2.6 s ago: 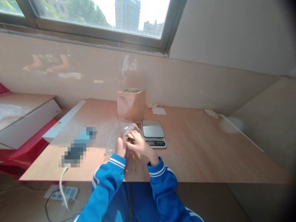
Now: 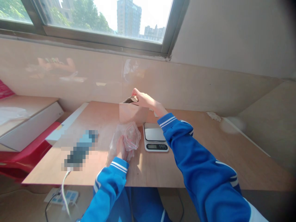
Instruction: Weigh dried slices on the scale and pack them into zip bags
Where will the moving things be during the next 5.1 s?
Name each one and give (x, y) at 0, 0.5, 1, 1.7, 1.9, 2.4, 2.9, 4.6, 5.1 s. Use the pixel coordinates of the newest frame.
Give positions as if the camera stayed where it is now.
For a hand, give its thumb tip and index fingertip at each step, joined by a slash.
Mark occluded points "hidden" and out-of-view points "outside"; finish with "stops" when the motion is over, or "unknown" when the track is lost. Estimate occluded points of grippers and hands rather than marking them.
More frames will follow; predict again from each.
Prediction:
clear zip bag with red seal: (129, 137) (129, 137) (129, 136) (130, 133) (121, 134) (124, 139) (122, 140) (123, 144) (123, 144)
left hand: (125, 135)/(128, 139) (124, 134)/(128, 139) (124, 135)/(126, 136) (122, 132)/(122, 132) (118, 133)/(115, 130) (136, 138)/(136, 130) (131, 137)/(130, 128) unknown
right hand: (131, 104)/(132, 97) (133, 101)/(130, 98) (136, 115)/(138, 116) (138, 137)/(138, 136) (149, 135)/(148, 134) (169, 148)/(163, 147) (191, 143)/(191, 138) stops

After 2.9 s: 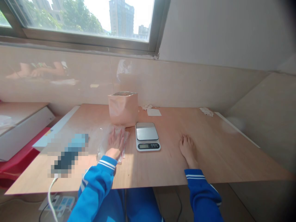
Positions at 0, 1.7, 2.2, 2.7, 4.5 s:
brown kraft paper pouch: (123, 109) hidden hidden (123, 109) (126, 116)
clear zip bag with red seal: (115, 142) (119, 151) stops

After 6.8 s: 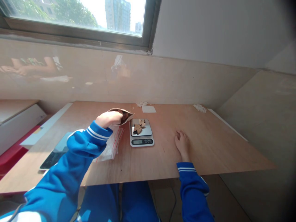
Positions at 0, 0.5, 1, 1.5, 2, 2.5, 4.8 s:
brown kraft paper pouch: hidden (120, 118) (122, 115) (119, 105) (119, 105) (119, 105) (120, 118)
brown dark-rimmed dried slice: hidden hidden (122, 111) (120, 89) (149, 130) (163, 131) (163, 131)
right hand: (177, 136)/(176, 132) (177, 136)/(176, 132) (177, 136)/(176, 132) (177, 136)/(176, 132) (177, 136)/(176, 132) (177, 136)/(176, 132) (172, 141)/(169, 138)

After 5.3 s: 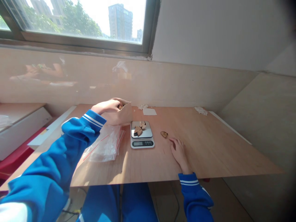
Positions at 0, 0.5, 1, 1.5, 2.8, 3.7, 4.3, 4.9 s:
brown kraft paper pouch: (121, 115) (117, 107) stops
clear zip bag with red seal: (106, 145) (106, 145) (106, 145) (106, 145) (105, 139) (103, 138) (100, 141) (104, 136)
pale oval dried slice: hidden (127, 91) (147, 129) (166, 132) (170, 136) stops
bunch of tan dried slices: (121, 107) (122, 94) (145, 137) (143, 133) (145, 130) stops
left hand: (123, 111)/(125, 109) (128, 100)/(128, 92) (147, 135)/(150, 127) (145, 130)/(144, 130) (119, 147)/(116, 144) (116, 145)/(118, 145) (114, 134)/(110, 133) (114, 140)/(115, 144)
right hand: (172, 143)/(169, 140) (172, 142)/(168, 139) (152, 133)/(150, 130) (164, 134)/(168, 133) (164, 141)/(163, 135) (150, 133)/(149, 127) (116, 159)/(111, 155) (115, 143)/(115, 149)

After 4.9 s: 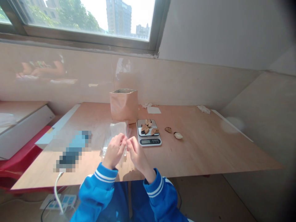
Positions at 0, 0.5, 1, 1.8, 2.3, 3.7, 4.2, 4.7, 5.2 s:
clear zip bag with red seal: (118, 136) (136, 129) (138, 126) (147, 132) (139, 130) (134, 131) (133, 131) (132, 130) (130, 129)
left hand: (125, 139)/(125, 142) (138, 135)/(137, 141) (137, 131)/(136, 138) (149, 140)/(146, 129) (131, 128)/(131, 121) (126, 131)/(126, 128) unknown
right hand: (127, 141)/(127, 147) (139, 136)/(136, 143) (140, 132)/(136, 142) (153, 126)/(151, 136) (159, 129)/(156, 130) (157, 121)/(155, 119) (119, 134)/(112, 134) (129, 122)/(129, 117) (150, 125)/(146, 121)

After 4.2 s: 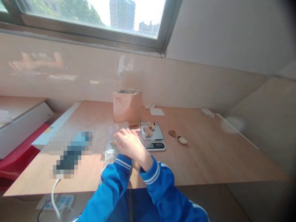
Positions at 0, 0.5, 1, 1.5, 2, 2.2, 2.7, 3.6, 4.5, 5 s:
clear zip bag with red seal: (139, 137) (138, 136) (136, 136) (137, 136) (137, 136) (134, 136) (133, 136) (133, 136) (144, 160) (151, 144)
small bunch of dried slices: (152, 125) (152, 125) (152, 125) (152, 125) (152, 125) (152, 125) (161, 125) (133, 137) (154, 158) (159, 147)
bunch of brown dried slices: hidden hidden hidden hidden hidden hidden hidden hidden (153, 162) (157, 149)
bunch of tan dried slices: hidden hidden hidden hidden hidden hidden hidden hidden (157, 161) (161, 148)
right hand: (122, 139)/(116, 138) (134, 127)/(135, 121) (156, 130)/(151, 125) (152, 135)/(149, 133) (161, 125)/(158, 121) (154, 126)/(152, 120) (164, 124)/(166, 120) (139, 149)/(143, 136) (169, 140)/(162, 134) (166, 139)/(156, 133)

